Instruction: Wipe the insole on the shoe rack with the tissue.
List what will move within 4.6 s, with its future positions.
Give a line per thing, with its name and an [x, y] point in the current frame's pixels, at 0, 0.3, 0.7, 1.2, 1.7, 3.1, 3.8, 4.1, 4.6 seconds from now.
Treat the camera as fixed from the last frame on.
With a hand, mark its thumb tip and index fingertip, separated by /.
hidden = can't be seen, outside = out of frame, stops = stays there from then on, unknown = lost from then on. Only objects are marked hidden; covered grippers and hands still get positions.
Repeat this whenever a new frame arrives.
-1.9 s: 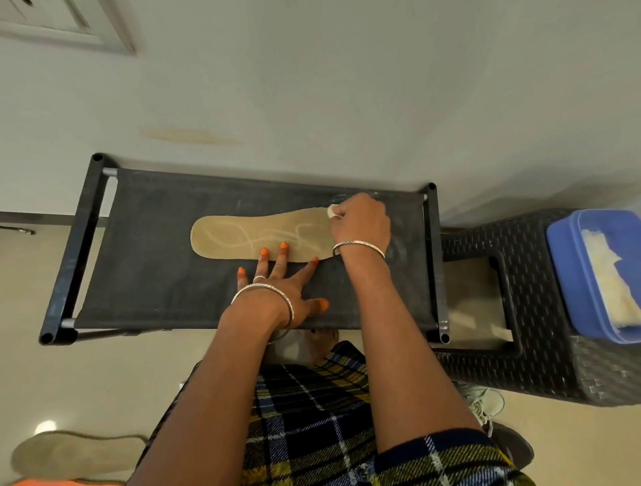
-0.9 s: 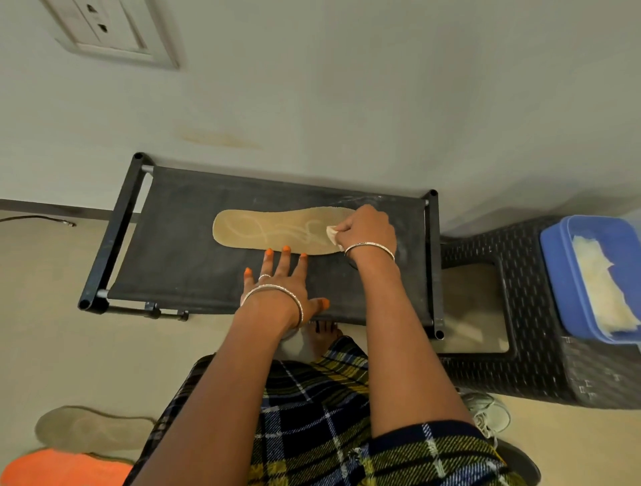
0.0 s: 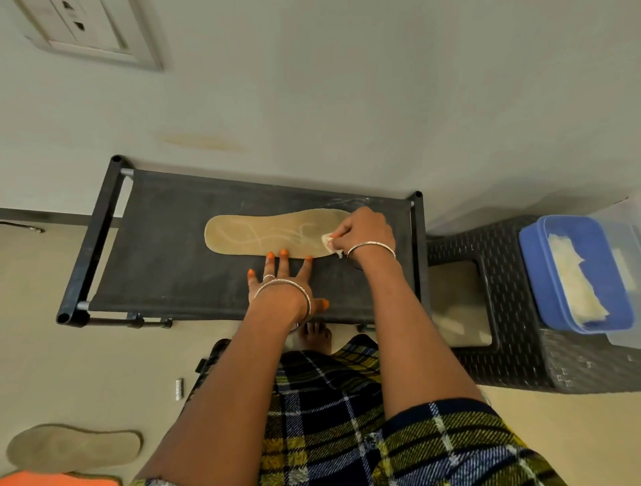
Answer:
crumpled white tissue: [330, 243] [319, 251] [317, 252] [325, 251] [341, 243] [314, 243] [320, 229] [316, 238] [326, 229]
left hand: [323, 301]/[307, 253] [321, 298]/[302, 253] [327, 297]/[306, 253] [328, 300]/[305, 257] [327, 299]/[304, 256] [316, 295]/[301, 252] stops
right hand: [327, 245]/[331, 238] [321, 254]/[319, 248] [313, 252]/[314, 248] [327, 249]/[327, 245] [340, 242]/[347, 235] [318, 247]/[320, 239] [323, 226]/[321, 225] [316, 237]/[315, 235] [326, 226]/[326, 227]

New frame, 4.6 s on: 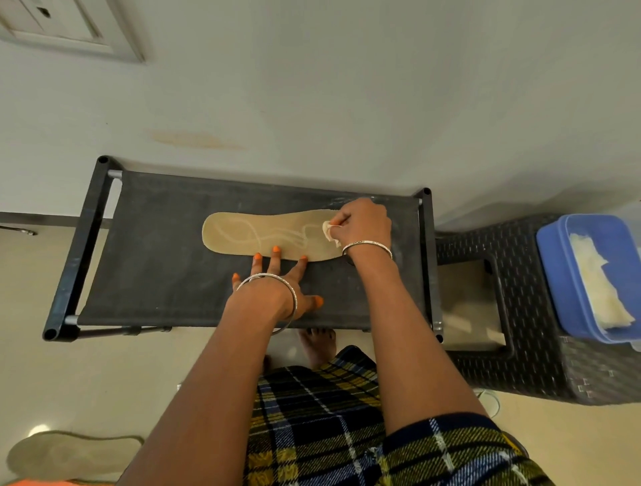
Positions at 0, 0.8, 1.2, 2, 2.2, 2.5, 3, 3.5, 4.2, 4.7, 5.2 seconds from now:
crumpled white tissue: [329, 231] [323, 240] [340, 230] [323, 228] [323, 229] [306, 231] [306, 223] [309, 222] [323, 212] [311, 215] [304, 237]
right hand: [329, 228]/[328, 229] [320, 242]/[320, 233] [350, 215]/[354, 212] [334, 225]/[328, 221] [321, 233]/[326, 220] [313, 227]/[311, 222] [319, 218]/[316, 216] [321, 220]/[318, 216] [335, 212]/[328, 207] [323, 212]/[314, 208] [307, 237]/[304, 234]

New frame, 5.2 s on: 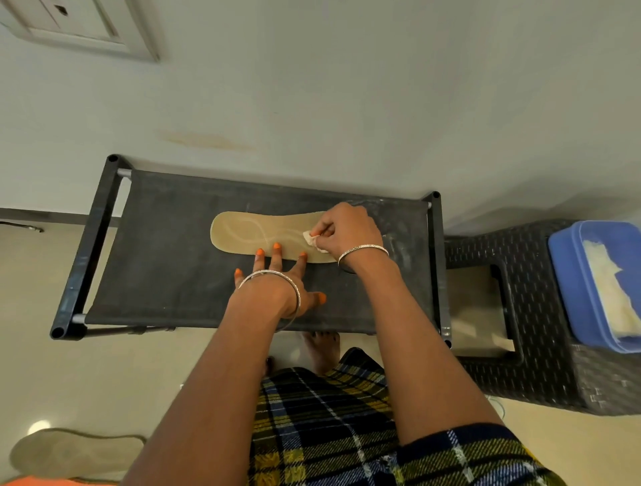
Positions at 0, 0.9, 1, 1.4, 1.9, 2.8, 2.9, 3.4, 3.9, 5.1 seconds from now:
crumpled white tissue: [311, 240] [312, 225] [313, 243] [310, 238] [313, 257] [312, 226] [307, 245] [306, 246] [303, 235] [313, 231]
right hand: [314, 239]/[311, 236] [317, 228]/[314, 223] [317, 246]/[316, 240] [314, 241]/[315, 236] [312, 253]/[316, 245] [317, 230]/[315, 226] [315, 249]/[313, 242] [312, 248]/[308, 244] [310, 238]/[309, 234] [318, 233]/[316, 231]

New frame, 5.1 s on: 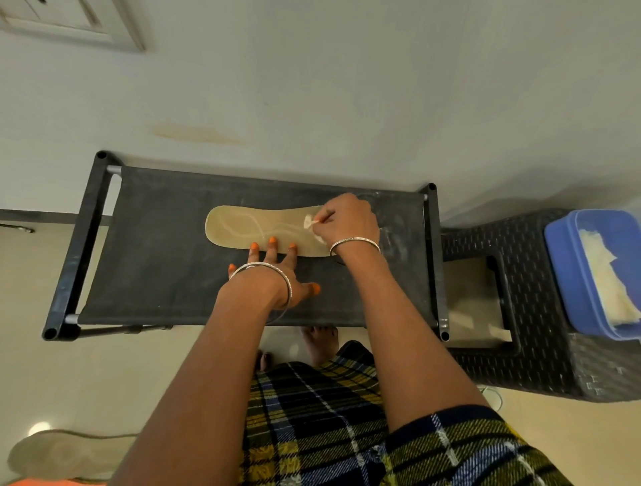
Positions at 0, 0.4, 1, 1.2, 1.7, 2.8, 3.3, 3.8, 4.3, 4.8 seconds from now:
crumpled white tissue: [309, 223] [316, 215] [310, 218] [299, 224] [302, 227] [347, 217] [343, 205] [335, 209] stops
right hand: [315, 226]/[313, 223] [320, 218]/[320, 218] [316, 219]/[312, 216] [307, 229]/[303, 224] [307, 229]/[306, 224] [349, 211]/[350, 210] [350, 202]/[348, 205] [339, 206]/[335, 207] [348, 204]/[342, 201] [344, 209]/[338, 202]

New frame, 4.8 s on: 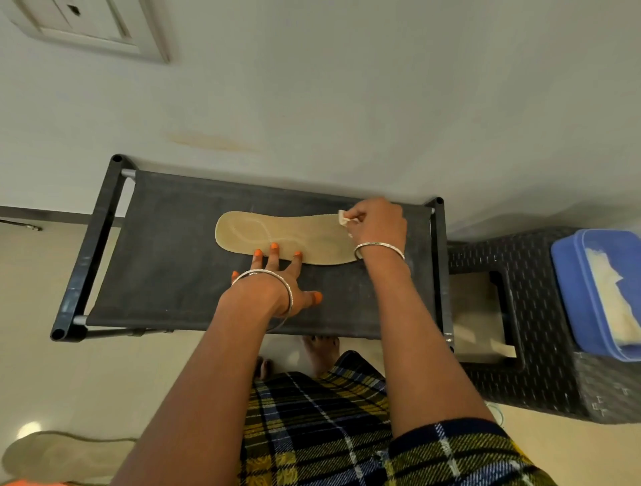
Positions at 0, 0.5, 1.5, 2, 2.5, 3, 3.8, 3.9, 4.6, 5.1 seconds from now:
crumpled white tissue: [344, 218] [346, 219] [355, 225] [351, 241] [344, 238] [313, 225] [319, 227] [309, 246] [317, 224] [318, 223]
right hand: [352, 220]/[346, 214] [355, 221]/[348, 218] [368, 224]/[365, 220] [357, 237]/[364, 228] [345, 237]/[349, 232] [321, 226]/[316, 223] [321, 225]/[319, 223] [312, 246]/[309, 243] [323, 222]/[320, 221] [321, 223]/[320, 223]

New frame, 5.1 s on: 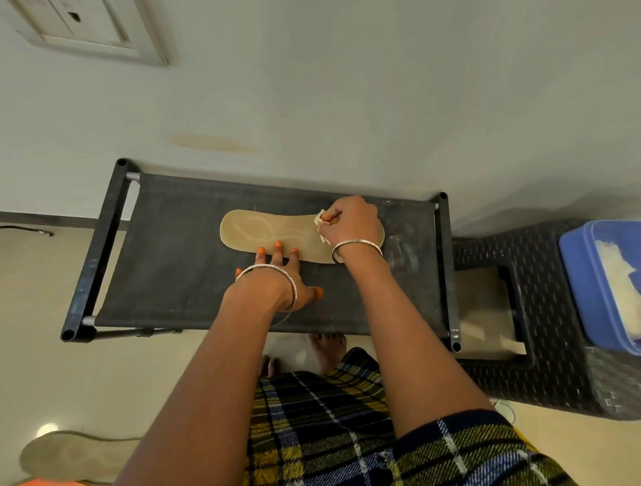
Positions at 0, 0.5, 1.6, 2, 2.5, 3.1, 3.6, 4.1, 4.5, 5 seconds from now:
crumpled white tissue: [320, 221] [307, 249] [316, 223] [317, 227] [317, 230] [318, 261] [325, 219] [296, 244] [308, 224] [308, 225]
right hand: [323, 221]/[322, 221] [311, 246]/[310, 244] [324, 220]/[323, 217] [320, 219]/[323, 217] [317, 226]/[318, 223] [319, 262]/[323, 256] [319, 227]/[326, 224] [298, 247]/[300, 241] [309, 224]/[311, 222] [314, 228]/[311, 225]

